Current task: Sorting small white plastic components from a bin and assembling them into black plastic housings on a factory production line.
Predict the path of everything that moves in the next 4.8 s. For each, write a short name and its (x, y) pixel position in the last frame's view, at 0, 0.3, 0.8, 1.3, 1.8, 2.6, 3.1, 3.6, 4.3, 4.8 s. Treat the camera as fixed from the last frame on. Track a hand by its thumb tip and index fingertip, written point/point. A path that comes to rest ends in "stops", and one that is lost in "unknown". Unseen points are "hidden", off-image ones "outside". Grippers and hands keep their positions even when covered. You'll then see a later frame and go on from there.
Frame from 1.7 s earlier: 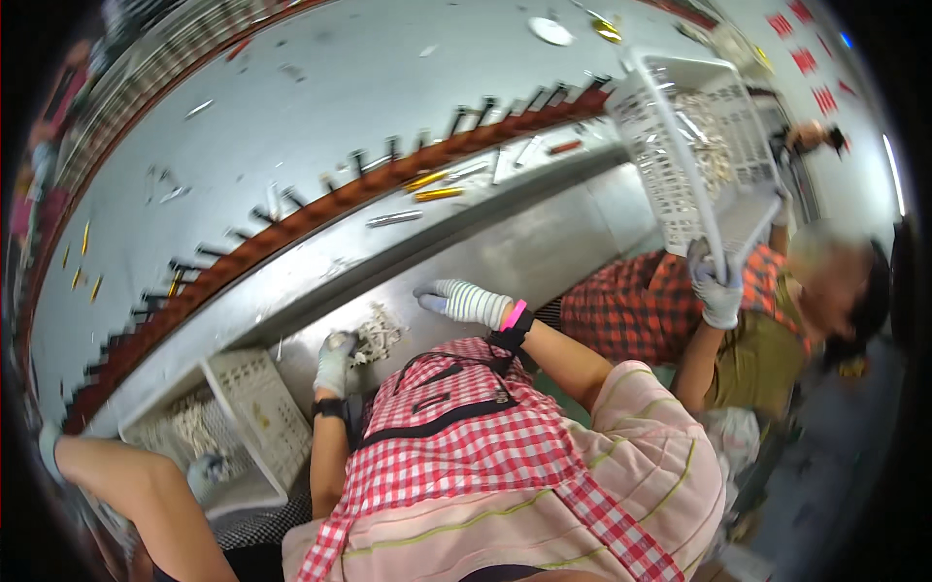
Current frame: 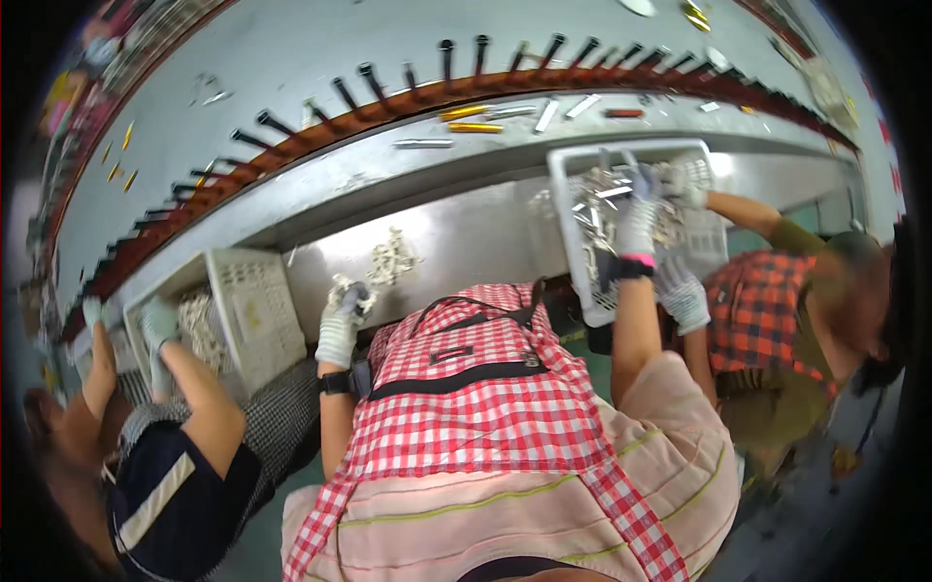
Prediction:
white plastic skeleton piece: (357, 295) (440, 245) (411, 224) (427, 202) (397, 188) (422, 209) (434, 196) (407, 193) (502, 209) (492, 215)
silver metal tube: hidden hidden hidden hidden hidden (463, 187) (470, 199) (528, 190) (521, 209) (550, 184)
bunch of silver metal tubes: (612, 189) (583, 202) (458, 180) (453, 205) (395, 197) stops
left hand: (362, 285)/(364, 283) (446, 246)/(450, 244) (419, 214)/(425, 211) (423, 194)/(421, 172) (390, 200)/(389, 186) (440, 212)/(426, 195) (451, 203)/(441, 192) (426, 197)/(413, 197) (510, 224)/(515, 193) (474, 210)/(483, 195)
right hand: (628, 182)/(636, 165) (606, 199)/(599, 179) (454, 182)/(463, 156) (445, 184)/(435, 180) (502, 150)/(478, 157) (464, 201)/(458, 212) (476, 199)/(473, 222) (513, 207)/(512, 209) (505, 231)/(498, 201) (527, 205)/(528, 178)

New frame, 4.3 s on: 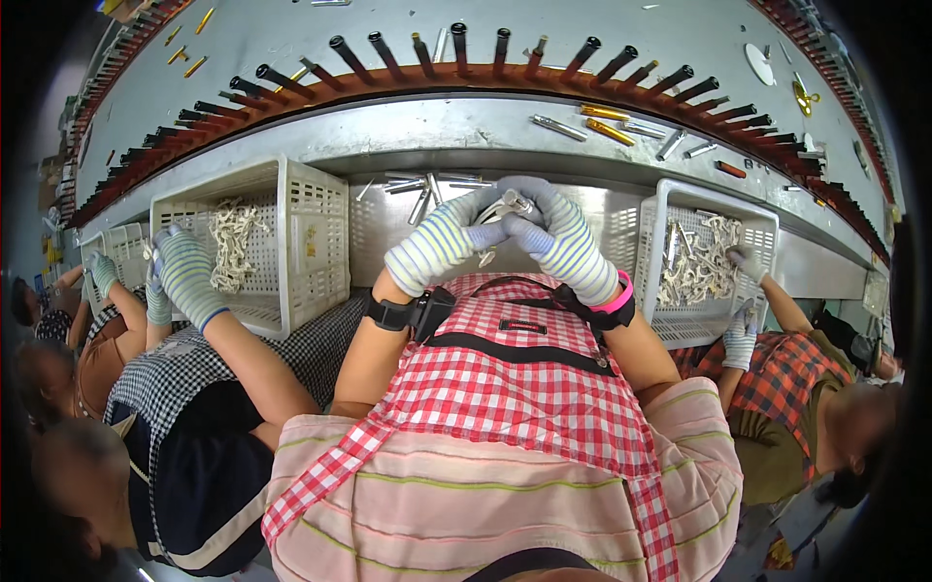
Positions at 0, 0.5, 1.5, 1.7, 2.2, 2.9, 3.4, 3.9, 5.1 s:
white plastic skeleton piece: (502, 208) (492, 214) (513, 196) (504, 203) (527, 216) (657, 68) (284, 41) stops
silver metal tube: (521, 208) (550, 183) (504, 217) (494, 220) (496, 226) (621, 87) (535, 74) (535, 74) hidden
white plastic skeleton piece: hidden (433, 194) (454, 238) (440, 245) (467, 269) (407, 210) (450, 222) (461, 230) (443, 212)
left hand: (511, 222)/(515, 192) (475, 208)/(483, 193) (482, 239)/(485, 199) (472, 245)/(478, 204) (477, 262)/(491, 215) (418, 215)/(427, 206) (454, 227)/(450, 215) (466, 238)/(464, 219) (446, 216)/(445, 203)
right hand: (506, 229)/(498, 200) (528, 203)/(528, 177) (503, 247)/(502, 221) (497, 252)/(492, 222) (507, 258)/(496, 230) (617, 81)/(614, 74) (485, 239)/(481, 227) (479, 219)/(474, 214) (462, 202)/(465, 191)

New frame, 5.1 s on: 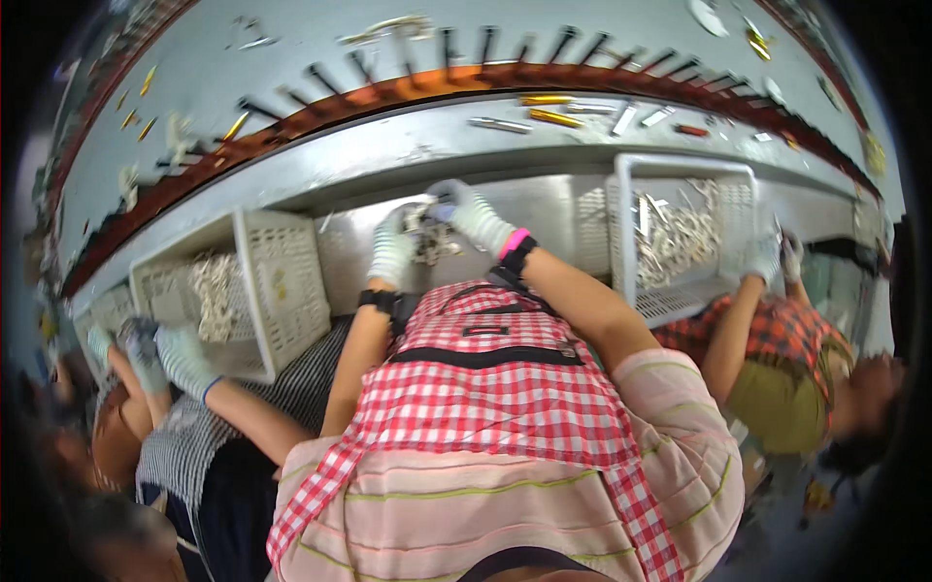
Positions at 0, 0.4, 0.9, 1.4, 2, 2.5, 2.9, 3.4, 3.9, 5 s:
white plastic skeleton piece: (415, 218) (364, 205) (357, 199) (378, 185) (401, 179) (537, 205) (529, 204) (536, 179) (545, 157) (544, 135)
silver metal tube: hidden hidden hidden hidden hidden hidden (611, 160) (569, 165) (592, 140) (538, 163)
cluster of silver tubes stuck to a white piece: hidden hidden hidden hidden (732, 177) (569, 156) (536, 192) stops
left hand: (419, 222)/(415, 208) (372, 212)/(366, 207) (378, 198)/(364, 192) (393, 189)/(381, 187) (416, 194)/(407, 181) (530, 213)/(539, 192) (525, 214)/(516, 204) (543, 188)/(532, 198) (520, 162)/(522, 148) (511, 158)/(517, 125)
right hand: (430, 207)/(431, 193) (655, 186)/(660, 181) (675, 187)/(680, 191) (700, 194)/(705, 196) (742, 200)/(740, 199) (595, 178)/(592, 184) (611, 168)/(617, 169) (572, 164)/(563, 145) (584, 149)/(578, 146) (550, 175)/(542, 164)

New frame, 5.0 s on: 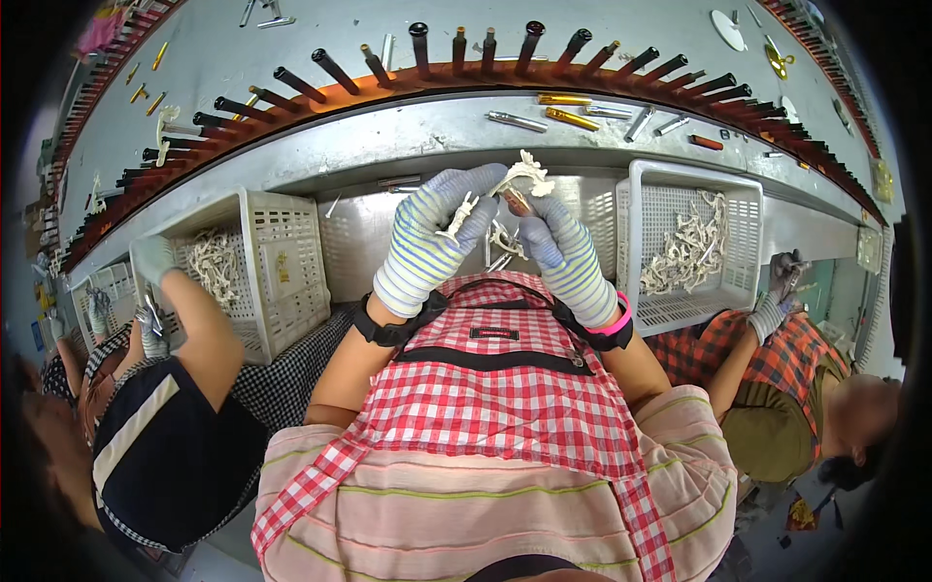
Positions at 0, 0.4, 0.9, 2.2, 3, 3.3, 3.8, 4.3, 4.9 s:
white plastic skeleton piece: (524, 175) (518, 168) (612, 16) (293, 45) (293, 45) (293, 45) (293, 45) hidden hidden
silver metal tube: (515, 202) (509, 195) (590, 33) (313, 62) (313, 62) (313, 62) hidden hidden hidden
white plastic skeleton piece: (460, 217) (456, 223) (342, 203) (466, 227) (449, 223) (441, 231) (455, 221) (430, 200) (463, 199)
silver metal tube: hidden hidden hidden hidden hidden hidden hidden (452, 191) (487, 175)
cluster of silver tubes stuck to a white piece: (504, 244) (504, 244) (504, 244) (497, 221) (490, 226) (492, 246) (525, 249) (588, 232) hidden
left hand: (488, 209)/(498, 175) (485, 206)/(492, 168) (363, 180)/(388, 150) (464, 228)/(474, 204) (470, 249)/(480, 235) (464, 262)/(480, 239) (482, 274)/(503, 239) (476, 221)/(498, 221) (487, 209)/(498, 204)
right hand: (526, 224)/(520, 210) (520, 216)/(513, 198) (586, 29)/(584, 25) (517, 225)/(514, 215) (515, 223)/(502, 245) (529, 236)/(494, 271) (570, 240)/(484, 221) (584, 210)/(553, 208) (493, 211)/(481, 186)

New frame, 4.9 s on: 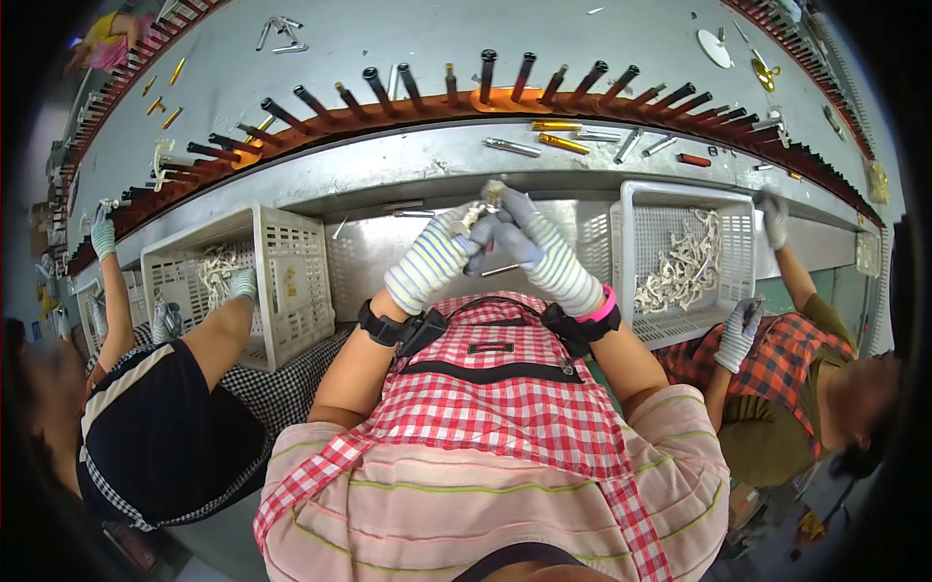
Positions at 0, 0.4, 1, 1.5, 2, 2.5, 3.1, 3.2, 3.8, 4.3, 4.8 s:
white plastic skeleton piece: (472, 217) (494, 212) (501, 188) (506, 178) (506, 188) (508, 194) (512, 167) (580, 102) (501, 22) (415, 37) (415, 37)
silver metal tube: (494, 195) (504, 214) (547, 181) (500, 204) (498, 209) (501, 213) (520, 184) (583, 119) (496, 42) (406, 57) (406, 57)
left hand: (493, 224)/(505, 223) (478, 226)/(482, 195) (477, 210)/(488, 207) (482, 216)/(486, 181) (480, 225)/(487, 187) (478, 233)/(490, 195) (441, 197)/(402, 130) (411, 194)/(371, 135) (395, 261)/(386, 235) (403, 261)/(393, 247) (451, 240)/(445, 229)
right hand: (499, 227)/(489, 206) (487, 238)/(487, 205) (526, 203)/(535, 174) (508, 226)/(503, 207) (503, 229)/(495, 209) (506, 230)/(490, 220) (514, 189)/(499, 174) (565, 129)/(556, 112) (485, 48)/(482, 39) (440, 129)/(442, 109) (504, 212)/(510, 200)

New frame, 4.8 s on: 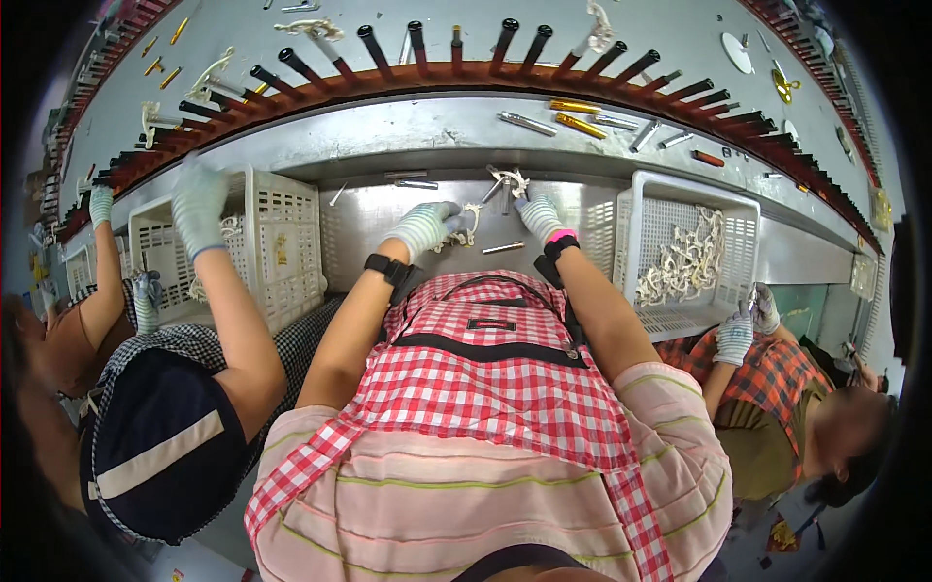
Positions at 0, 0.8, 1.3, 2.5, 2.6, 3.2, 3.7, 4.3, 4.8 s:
cluster of silver tubes stuck to a white piece: (507, 183) (485, 190) (500, 183) (484, 152) (483, 144) (474, 124) (464, 103) (470, 118) (433, 96)
white plastic skeleton piece: (466, 223) (465, 220) (470, 218) (484, 202) (480, 197) (567, 302) (530, 158) (534, 159) (516, 122)
silver metal tube: hidden hidden hidden hidden hidden (641, 72) (590, 151) (598, 145) (548, 176)
left hand: (459, 222)/(454, 211) (475, 205)/(455, 204) (469, 212)/(477, 196) (465, 204)/(478, 213) (455, 192)/(475, 204) (524, 253)/(521, 227) (501, 179)/(508, 158) (509, 189)/(508, 170) (482, 156)/(482, 127)
right hand: (519, 200)/(527, 189) (498, 206)/(506, 203) (529, 201)/(517, 217) (518, 170)/(503, 199) (523, 163)/(505, 192) (641, 82)/(618, 91) (553, 166)/(552, 143) (561, 158)/(556, 147) (543, 189)/(545, 162)

